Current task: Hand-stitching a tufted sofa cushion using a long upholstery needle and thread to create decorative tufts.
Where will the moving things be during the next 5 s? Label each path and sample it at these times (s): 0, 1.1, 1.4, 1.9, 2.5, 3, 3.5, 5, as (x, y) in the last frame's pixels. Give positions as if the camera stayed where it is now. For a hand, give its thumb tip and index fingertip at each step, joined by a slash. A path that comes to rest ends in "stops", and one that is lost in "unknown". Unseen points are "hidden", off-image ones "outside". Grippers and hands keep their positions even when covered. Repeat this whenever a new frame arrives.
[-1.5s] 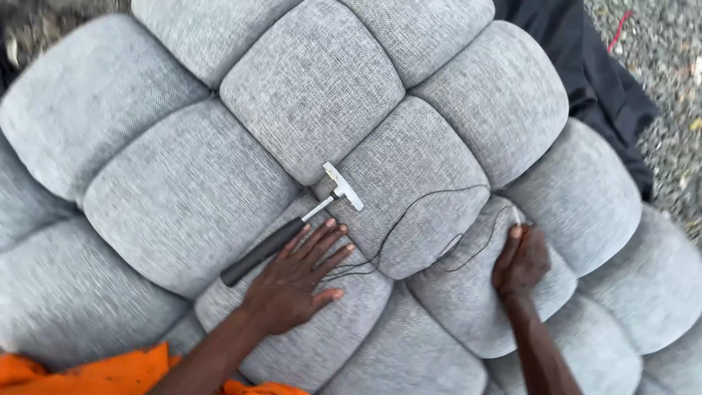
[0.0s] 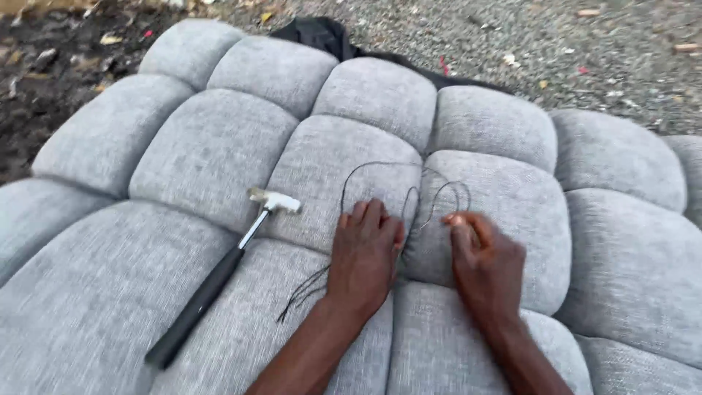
curved metal upholstery needle: (454, 219) (450, 231) (414, 235) (410, 235) stops
left hand: (401, 239)/(394, 245) (386, 235)/(394, 243) (377, 247)/(387, 252) (382, 247)/(389, 253) (386, 237)/(392, 237) (388, 233)/(391, 237) (386, 233)/(392, 236) (392, 233)/(395, 235)
right hand: (459, 223)/(446, 223) (441, 234)/(442, 229) (422, 241)/(423, 232) (418, 242)/(421, 235) (418, 242)/(421, 236) (409, 247)/(422, 240) (413, 242)/(418, 236) (418, 239)/(427, 233)

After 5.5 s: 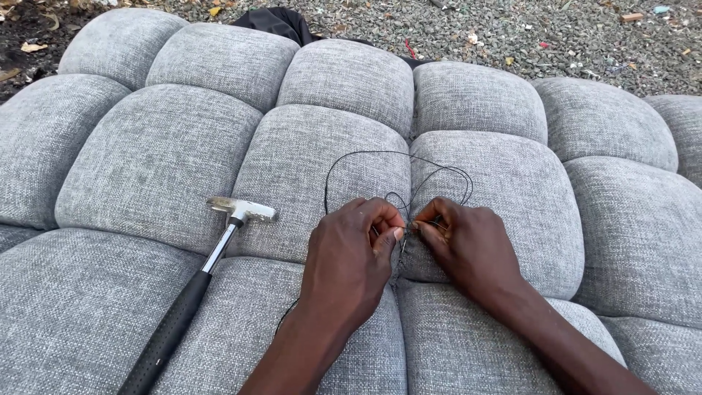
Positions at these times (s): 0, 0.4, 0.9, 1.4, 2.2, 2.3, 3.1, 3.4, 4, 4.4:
curved metal upholstery needle: (405, 241) (404, 243) (404, 241) (405, 242) (402, 250) (403, 250) (401, 265) stops
right hand: (424, 229)/(426, 226) (423, 231)/(421, 231) (419, 231)/(427, 222) (421, 232)/(428, 222) (420, 233)/(425, 236) (422, 235)/(425, 238) (416, 232)/(421, 228) (414, 234)/(417, 237) (419, 230)/(417, 224) (418, 232)/(422, 237)

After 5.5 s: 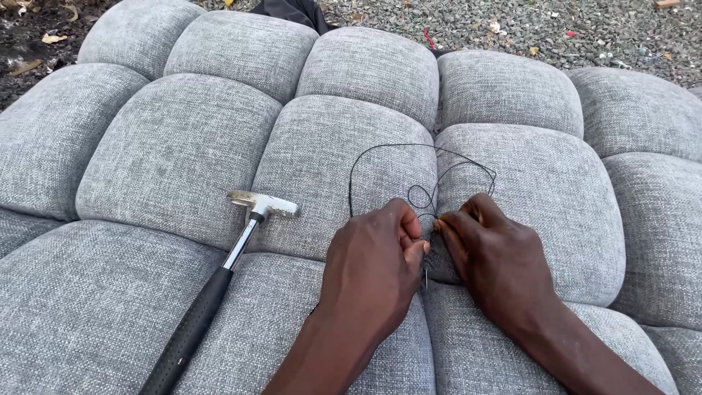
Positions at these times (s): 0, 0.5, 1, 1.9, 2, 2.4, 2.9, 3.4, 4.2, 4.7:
curved metal upholstery needle: (427, 271) (428, 274) (427, 272) (424, 272) (424, 272) (426, 274) hidden hidden (550, 135) hidden
long black thread: (420, 145) (420, 146) (419, 145) (422, 145) (422, 147) (420, 144) (423, 145) (420, 146) (508, 236) (562, 205)
left hand: (414, 249)/(412, 246) (417, 250)/(413, 249) (417, 251)/(414, 248) (416, 251)/(415, 244) (415, 250)/(413, 247) (398, 274)/(410, 284) (423, 298)/(430, 293) (427, 302)/(429, 317) (456, 202)/(487, 203) (447, 239)/(390, 285)
right hand: (446, 228)/(449, 221) (458, 242)/(445, 236) (447, 236)/(444, 226) (439, 228)/(442, 236) (437, 237)/(435, 240) (441, 232)/(445, 229) (438, 239)/(441, 243) (449, 251)/(441, 233) (644, 142)/(622, 171) outside

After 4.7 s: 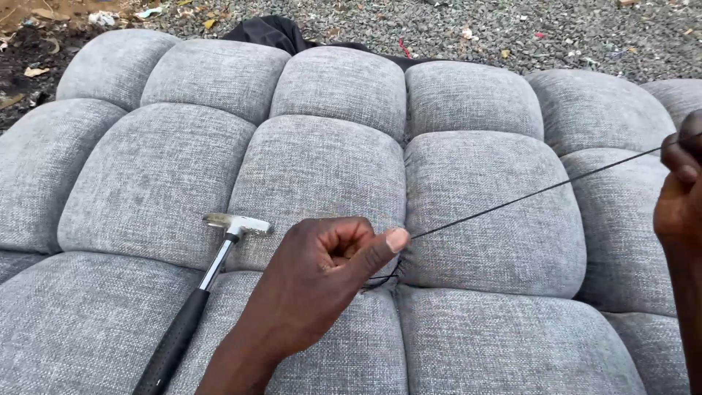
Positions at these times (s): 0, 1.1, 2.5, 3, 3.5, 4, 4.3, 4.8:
curved metal upholstery needle: hidden (663, 75) (401, 282) (400, 280) (397, 278) (396, 278) (395, 278) (400, 271)
long black thread: (516, 201) (418, 229) (382, 231) (382, 230) (382, 227) stops
left hand: (401, 240)/(350, 288) (373, 269)/(316, 295) (344, 265)/(327, 245) (347, 260)/(329, 242) (349, 258)/(329, 240) (348, 257)/(330, 240) (351, 257)/(331, 240) (345, 256)/(329, 241)
right hand: (694, 126)/outside outside/(669, 117) (418, 290)/(412, 276) (416, 288)/(409, 273) (414, 285)/(410, 270) (413, 289)/(408, 271) (413, 286)/(410, 270) (422, 276)/(422, 269)

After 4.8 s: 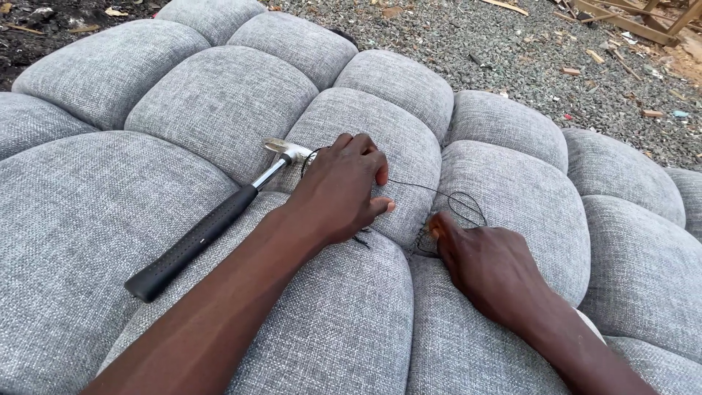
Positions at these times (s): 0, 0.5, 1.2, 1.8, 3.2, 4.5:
right hand: (444, 236)/(443, 235) (440, 225)/(436, 222) (442, 220)/(431, 221) (440, 224)/(432, 230) (429, 224)/(432, 225) (434, 223)/(432, 221)

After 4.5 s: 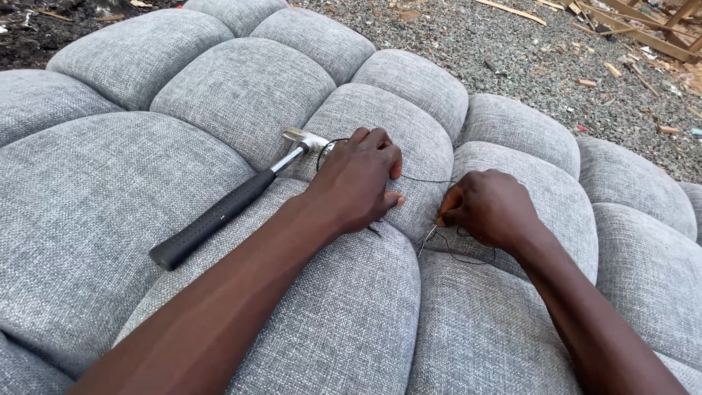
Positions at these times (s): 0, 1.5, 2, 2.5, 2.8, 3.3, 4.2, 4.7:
long black thread: (428, 180) (424, 170) (392, 167) (393, 168) (392, 167) (390, 166) (395, 168) (397, 167)
left hand: (397, 197)/(390, 181) (394, 199)/(389, 183) (405, 241)/(405, 244) (424, 275)/(418, 268) (423, 257)/(424, 254) (424, 255)/(425, 253) (425, 248)/(422, 243) (416, 276)/(412, 269)
right hand: (446, 220)/(444, 218) (451, 216)/(449, 210) (449, 221)/(441, 220) (447, 215)/(440, 214) (445, 214)/(439, 213) (448, 216)/(448, 211) (462, 242)/(443, 227) (471, 231)/(456, 227)

